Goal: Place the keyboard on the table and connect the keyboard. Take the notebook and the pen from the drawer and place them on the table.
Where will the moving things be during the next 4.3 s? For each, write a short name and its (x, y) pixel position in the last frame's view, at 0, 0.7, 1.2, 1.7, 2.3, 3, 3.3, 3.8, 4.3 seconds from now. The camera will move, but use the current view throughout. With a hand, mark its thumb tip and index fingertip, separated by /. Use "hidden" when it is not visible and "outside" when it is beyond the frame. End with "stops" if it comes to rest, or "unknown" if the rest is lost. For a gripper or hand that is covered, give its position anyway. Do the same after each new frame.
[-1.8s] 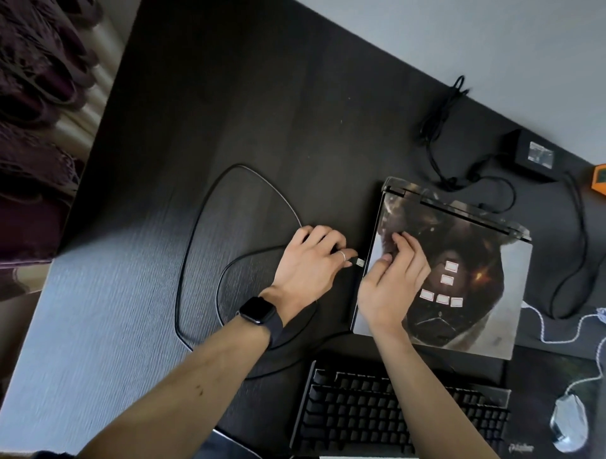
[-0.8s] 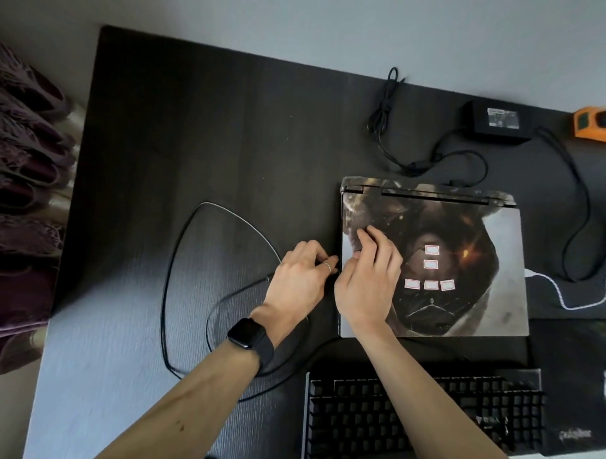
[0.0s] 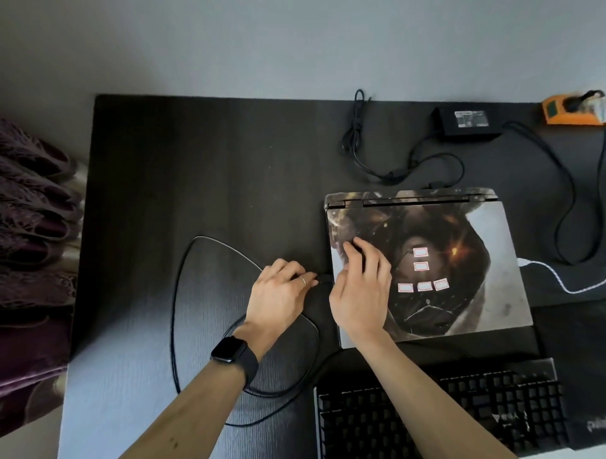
left hand: (312, 277)/(310, 275) (305, 317)/(309, 288) (439, 395)/(435, 354) outside unknown
right hand: (351, 273)/(351, 248) (352, 309)/(342, 292) outside/(495, 427) outside unknown

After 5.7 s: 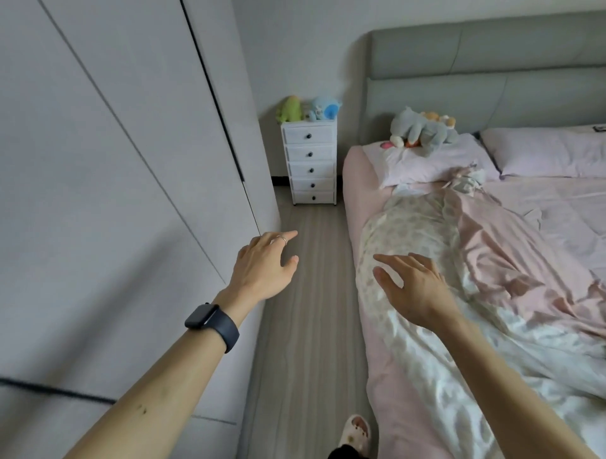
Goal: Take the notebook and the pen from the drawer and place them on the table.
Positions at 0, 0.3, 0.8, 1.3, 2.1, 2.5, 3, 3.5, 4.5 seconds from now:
left hand: (292, 255)/(292, 232) (298, 197)/(297, 184) (295, 152)/(295, 147) (306, 135)/(305, 136) (305, 131)/(305, 135) (304, 137)/(305, 141) (307, 136)/(309, 140) (307, 147)/(309, 153) (298, 134)/(292, 140)
right hand: (379, 270)/(376, 257) (359, 197)/(359, 192) (331, 140)/(333, 138) (331, 125)/(331, 125) (321, 123)/(325, 117) (320, 138)/(324, 124) (319, 133)/(324, 122) (316, 135)/(325, 122) (318, 141)/(324, 143)

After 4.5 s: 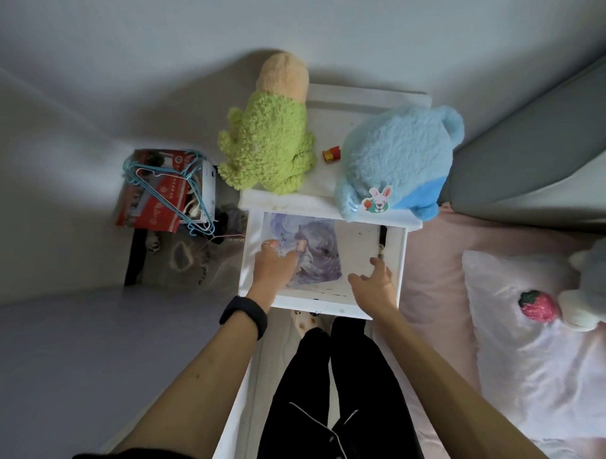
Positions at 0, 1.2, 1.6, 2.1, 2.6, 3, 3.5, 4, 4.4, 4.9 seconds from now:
white plastic drawer with black knob: (325, 265) (325, 265) (325, 265) (325, 265) (332, 262) (334, 236) (316, 225) (316, 225) (316, 225) hidden
purple illustrated notebook: (305, 248) (292, 261) (291, 270) (227, 372) (124, 401) (90, 428) outside hidden hidden hidden
black pen: (382, 244) (337, 263) (340, 260) (371, 320) (324, 319) (333, 273) (341, 237) (290, 387) outside outside
left hand: (297, 247)/(279, 241) (272, 251)/(269, 251) (267, 255)/(268, 258) (230, 297)/(230, 292) (175, 324)/(171, 319) (172, 334)/(168, 330) (211, 375)/(206, 375) outside outside outside
right hand: (354, 275)/(371, 259) (342, 272)/(356, 259) (341, 260)/(346, 260) (367, 319)/(365, 318) (315, 314)/(316, 318) (327, 271)/(326, 269) (336, 232)/(331, 239) (278, 389)/(280, 386) outside outside

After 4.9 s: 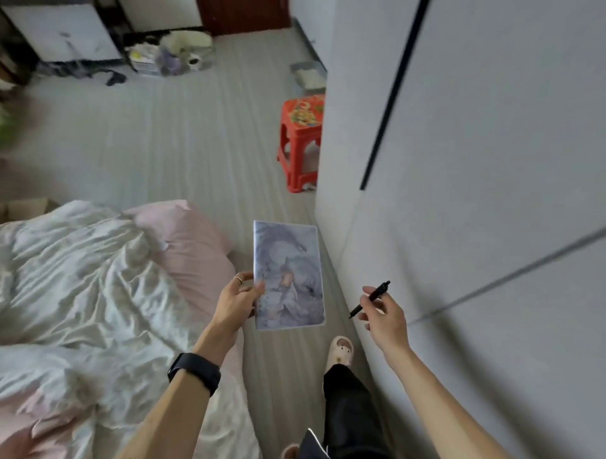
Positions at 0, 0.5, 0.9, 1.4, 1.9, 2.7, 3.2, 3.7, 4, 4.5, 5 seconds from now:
purple illustrated notebook: (288, 275) (224, 171) (180, 118) (151, 24) outside outside outside outside outside outside outside
black pen: (369, 299) (294, 158) (245, 91) (214, 13) outside outside outside outside outside outside outside
left hand: (265, 282)/(262, 279) (208, 180)/(206, 183) (166, 126)/(166, 127) (137, 27)/(137, 30) outside outside outside outside outside outside outside
right hand: (364, 296)/(361, 289) (288, 151)/(286, 150) (237, 84)/(236, 85) (207, 8)/(205, 4) outside outside outside outside outside outside outside

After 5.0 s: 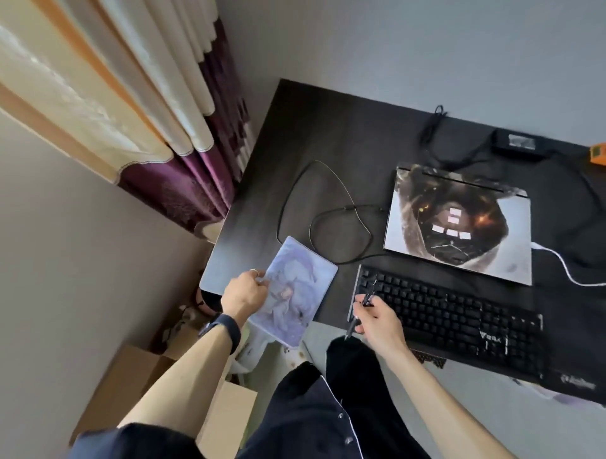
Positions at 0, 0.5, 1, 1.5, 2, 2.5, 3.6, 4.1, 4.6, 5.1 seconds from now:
black keyboard USB cable: (317, 214) (317, 214) (317, 214) (324, 208) (349, 157) (342, 169) stops
purple illustrated notebook: (294, 291) (285, 281) (280, 284) (280, 288) (280, 288) (280, 283) (296, 264) stops
black pen: (361, 309) (332, 299) (328, 292) (329, 296) (329, 296) (332, 289) (337, 267) stops
left hand: (265, 280)/(263, 273) (259, 282)/(257, 281) (249, 279)/(247, 276) (293, 222)/(282, 222) (293, 200)/(288, 192) (267, 265)/(263, 244) (279, 257)/(267, 243) (270, 261)/(266, 244) (274, 265)/(270, 247) (365, 298)/(361, 268)
right hand: (356, 303)/(353, 300) (328, 290)/(331, 295) (322, 283)/(335, 284) (346, 250)/(344, 245) (349, 196)/(356, 192) (320, 284)/(336, 279) (333, 273)/(338, 276) (330, 276)/(338, 277) (345, 286)/(348, 284) (445, 325)/(446, 316)

